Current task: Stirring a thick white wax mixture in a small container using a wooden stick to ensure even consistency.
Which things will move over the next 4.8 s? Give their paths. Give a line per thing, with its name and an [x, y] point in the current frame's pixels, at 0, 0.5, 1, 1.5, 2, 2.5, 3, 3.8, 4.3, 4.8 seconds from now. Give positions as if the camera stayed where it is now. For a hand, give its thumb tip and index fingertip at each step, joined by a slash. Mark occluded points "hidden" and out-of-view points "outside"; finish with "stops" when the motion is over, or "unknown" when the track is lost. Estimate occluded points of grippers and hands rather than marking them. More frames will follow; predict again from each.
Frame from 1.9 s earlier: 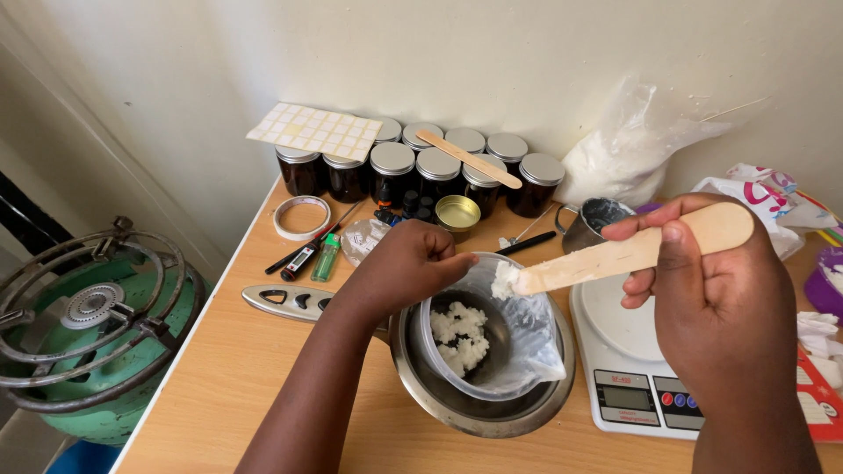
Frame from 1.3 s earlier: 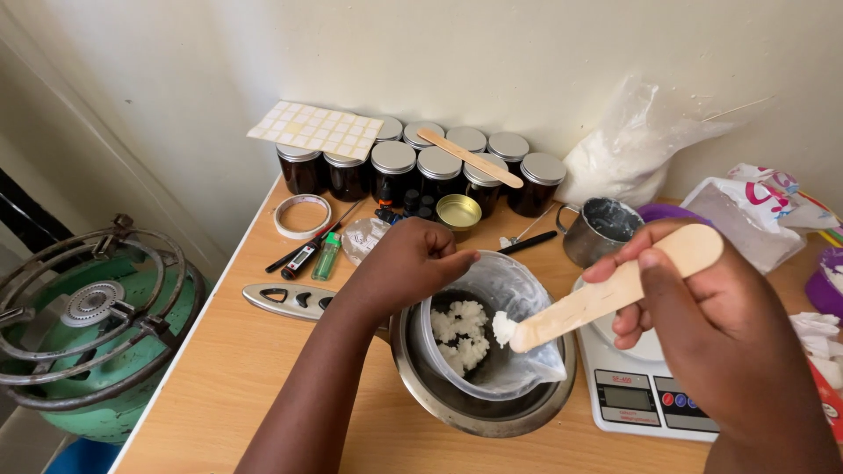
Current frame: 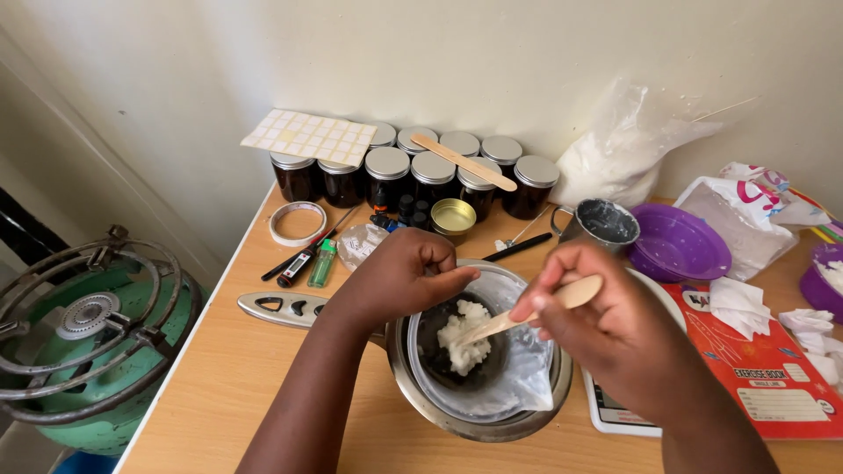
wooden stirring stick: [524, 313] [494, 309] [498, 308] [488, 337] [498, 306] [518, 297] [491, 332] [508, 315] [499, 316] [493, 320]
right hand: [538, 300]/[541, 292] [485, 307]/[494, 315] [486, 302]/[500, 311] [472, 344]/[485, 348] [500, 304]/[508, 312] [510, 292]/[521, 301] [479, 324]/[497, 332] [511, 300]/[513, 312] [488, 318]/[494, 317] [485, 318]/[496, 326]

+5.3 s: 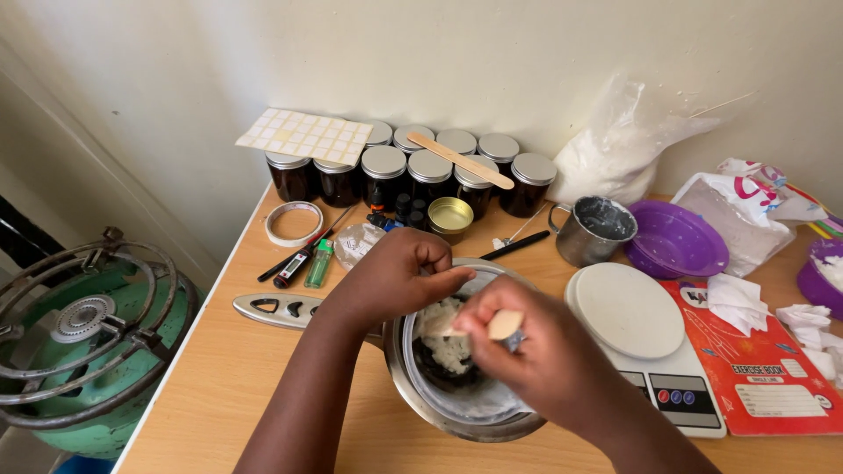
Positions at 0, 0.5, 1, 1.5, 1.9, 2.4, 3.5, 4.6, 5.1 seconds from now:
wooden stirring stick: [481, 328] [492, 315] [494, 325] [495, 314] [475, 321] [488, 326] [481, 328] [487, 322] [496, 314]
right hand: [464, 332]/[470, 332] [475, 314]/[489, 319] [484, 320]/[492, 329] [489, 306]/[500, 315] [459, 320]/[476, 320] [467, 325]/[489, 329] [462, 326]/[479, 335] [470, 317]/[490, 323] [483, 309]/[497, 319]

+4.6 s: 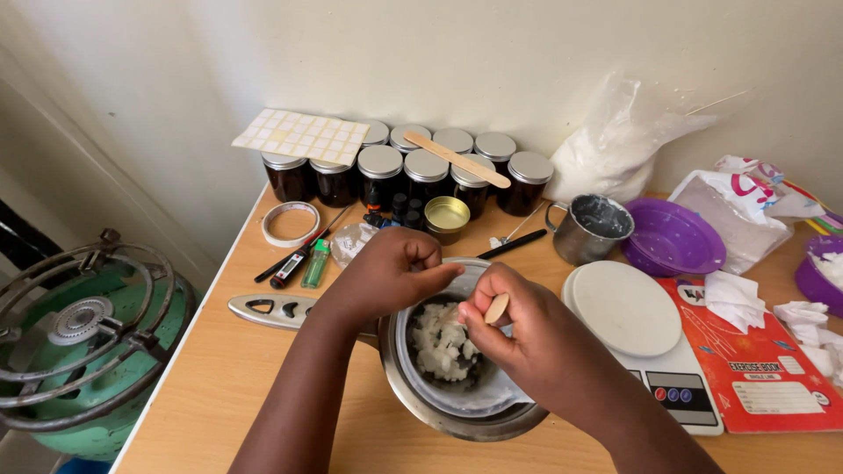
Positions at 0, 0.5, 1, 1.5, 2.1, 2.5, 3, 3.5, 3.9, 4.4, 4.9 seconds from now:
wooden stirring stick: [482, 321] [490, 314] [477, 328] [497, 325] [475, 311] [484, 324] [484, 343] [467, 311] [516, 306] [475, 324] [527, 297]
right hand: [464, 316]/[485, 323] [476, 308]/[491, 319] [453, 328]/[472, 334] [475, 322]/[502, 332] [460, 304]/[479, 315] [468, 312]/[488, 328] [461, 340]/[481, 344] [452, 308]/[463, 312] [503, 294]/[517, 308] [456, 315]/[478, 331] [535, 272]/[544, 285]

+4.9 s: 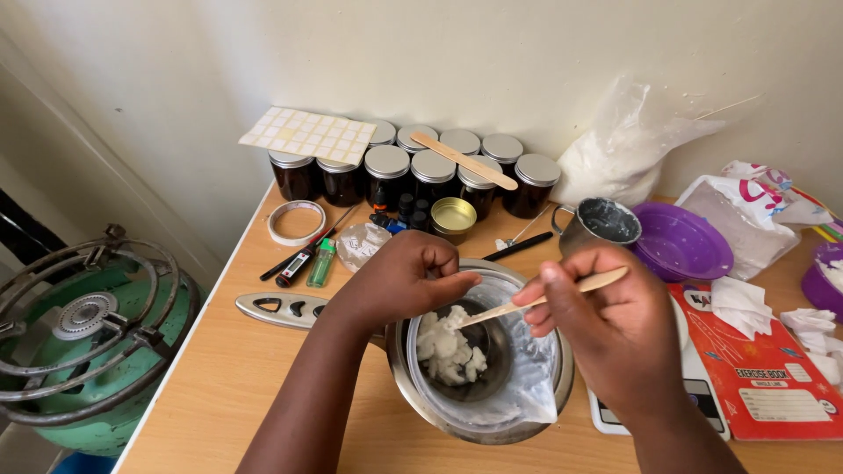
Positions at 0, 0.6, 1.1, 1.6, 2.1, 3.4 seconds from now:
wooden stirring stick: [537, 299] [515, 312] [488, 325] [525, 329] [526, 292] [510, 304]
clear plastic jug of white wax: [481, 349] [479, 347] [478, 347] [482, 351] [483, 325] [465, 333]
left hand: [480, 280]/[434, 295] [475, 278]/[429, 292] [476, 277]/[430, 291] [480, 281]/[433, 293] [464, 259]/[427, 279] [310, 227]/[304, 249]
right hand: [547, 274]/[555, 288] [508, 296]/[519, 317] [466, 316]/[490, 330] [505, 324]/[528, 342] [524, 275]/[533, 256] [649, 286]/[634, 262]

